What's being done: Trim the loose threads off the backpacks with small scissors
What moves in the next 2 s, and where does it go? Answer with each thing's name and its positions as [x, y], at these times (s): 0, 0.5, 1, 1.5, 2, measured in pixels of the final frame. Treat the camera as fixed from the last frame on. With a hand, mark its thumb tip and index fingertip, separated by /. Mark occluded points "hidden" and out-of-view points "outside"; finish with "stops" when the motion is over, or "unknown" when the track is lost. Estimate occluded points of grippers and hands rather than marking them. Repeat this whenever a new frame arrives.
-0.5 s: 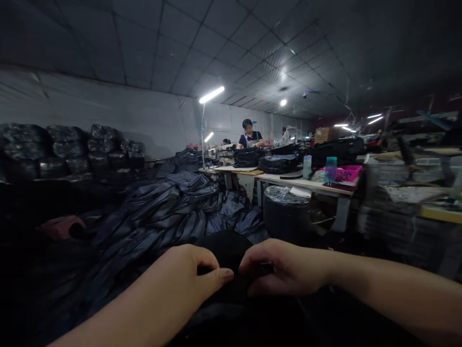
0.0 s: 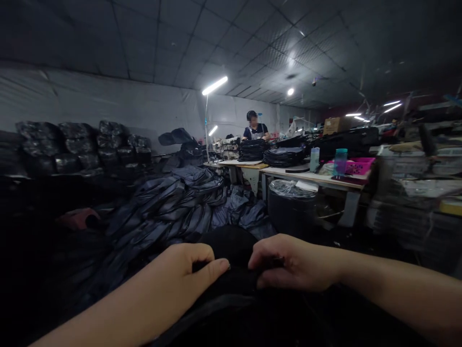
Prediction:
black backpack: [231, 299] [224, 299] [243, 299] [247, 307] [246, 326]
small thread snips: [271, 263] [284, 248] [338, 249] [327, 257] [289, 265]
left hand: [230, 265]/[208, 288] [216, 235]/[195, 259] [162, 275]/[160, 284] [196, 259]/[187, 278] [213, 287]/[203, 319]
right hand: [262, 290]/[250, 276] [272, 271]/[269, 265] [316, 258]/[318, 260] [306, 270]/[290, 248] [281, 295]/[272, 286]

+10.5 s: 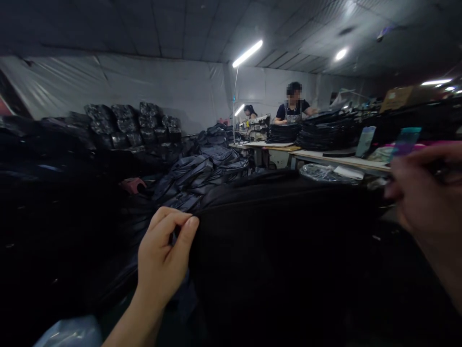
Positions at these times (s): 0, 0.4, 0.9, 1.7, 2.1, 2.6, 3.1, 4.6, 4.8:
black backpack: [278, 265] [282, 284] [255, 295] [243, 278] [249, 275] [247, 278] [247, 279] [242, 285] [243, 285]
small thread snips: [399, 196] [312, 188] [270, 234] [272, 303] [288, 296] [284, 287] [288, 282] [308, 262] [299, 274]
left hand: [194, 220]/[195, 227] [249, 259]/[240, 240] [222, 275]/[209, 295] [235, 301]/[252, 284] [251, 290]/[265, 282] [255, 284]/[263, 277] [254, 286]/[261, 281] [252, 284]/[257, 278] [252, 284]/[257, 278]

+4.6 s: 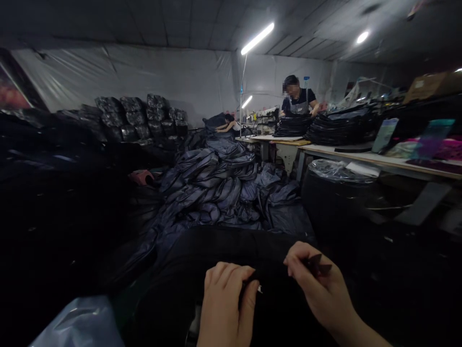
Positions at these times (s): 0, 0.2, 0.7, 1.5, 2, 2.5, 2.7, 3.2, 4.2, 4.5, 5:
black backpack: [242, 284] [242, 284] [241, 286] [243, 296] [244, 296] [243, 297] [243, 297] [242, 295] [235, 293] [236, 299] [248, 306]
small thread snips: [315, 265] [304, 277] [301, 264] [296, 246] [270, 258] [255, 266] [260, 259] [255, 268] [298, 250] [310, 337] outside
left hand: [252, 284]/[258, 277] [252, 284]/[258, 277] [251, 286]/[259, 284] [246, 273]/[253, 284] [243, 268]/[250, 283] [245, 273]/[252, 273] [244, 270]/[251, 274] [245, 273]/[251, 285] [221, 286]/[224, 281] [212, 283]/[225, 269] [260, 249]/[268, 252]
right hand: [288, 261]/[290, 276] [280, 270]/[275, 264] unknown

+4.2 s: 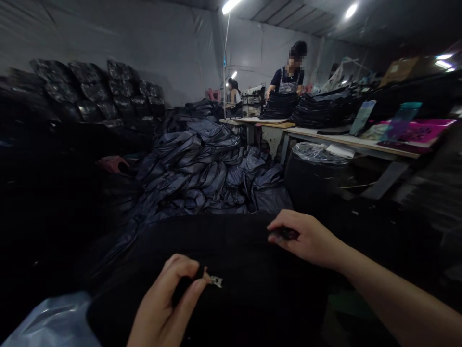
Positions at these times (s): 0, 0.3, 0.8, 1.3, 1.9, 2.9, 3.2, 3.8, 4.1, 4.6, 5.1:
black backpack: [217, 284] [218, 290] [231, 296] [238, 288] [268, 234] [218, 248] [216, 248] [215, 247] [211, 250] [214, 261] [221, 260]
small thread snips: [284, 233] [294, 317] [281, 346] [347, 325] [338, 164] [289, 248] [308, 207] [268, 200] [277, 219] [293, 253] [302, 224]
left hand: [201, 279]/[205, 274] [190, 278]/[205, 261] [245, 236]/[253, 238] [266, 223]/[258, 214] [200, 180]/[177, 161] unknown
right hand: [273, 247]/[267, 235] [295, 331]/[266, 300] [281, 335]/[279, 338] [314, 309]/[305, 296] [315, 175]/[310, 147] [277, 271]/[282, 266] [289, 227]/[277, 212] [274, 195]/[259, 191] [295, 139]/[295, 143] [293, 280]/[292, 264] [288, 208]/[290, 222]

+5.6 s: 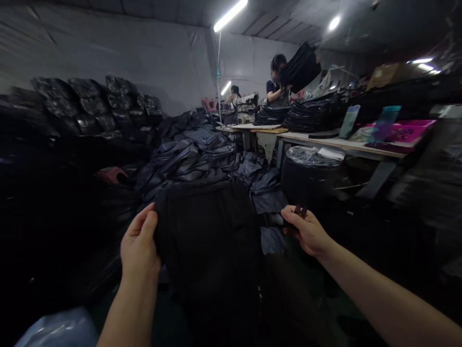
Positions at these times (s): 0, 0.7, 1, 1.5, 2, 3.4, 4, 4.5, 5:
black backpack: [213, 260] [213, 271] [212, 261] [218, 259] [234, 266] [245, 253] [241, 256] [240, 260] [251, 261]
small thread snips: [296, 220] [268, 291] [267, 280] [271, 280] [308, 277] [285, 231] [283, 226] [268, 230] [277, 213]
left hand: [158, 212]/[152, 206] [163, 205]/[160, 199] [165, 192]/[162, 189] [173, 183]/[170, 182] [186, 187]/[184, 187] [208, 269]/[212, 262] [209, 251]/[210, 244] [208, 228]/[208, 224] [208, 220]/[210, 219]
right hand: [282, 212]/[287, 221] [259, 320]/[254, 297] [258, 290]/[253, 285] [259, 284]/[268, 300] [289, 258]/[303, 283] [276, 223]/[280, 234] [275, 217]/[275, 226] [259, 234]/[260, 221] [264, 216]/[264, 217]

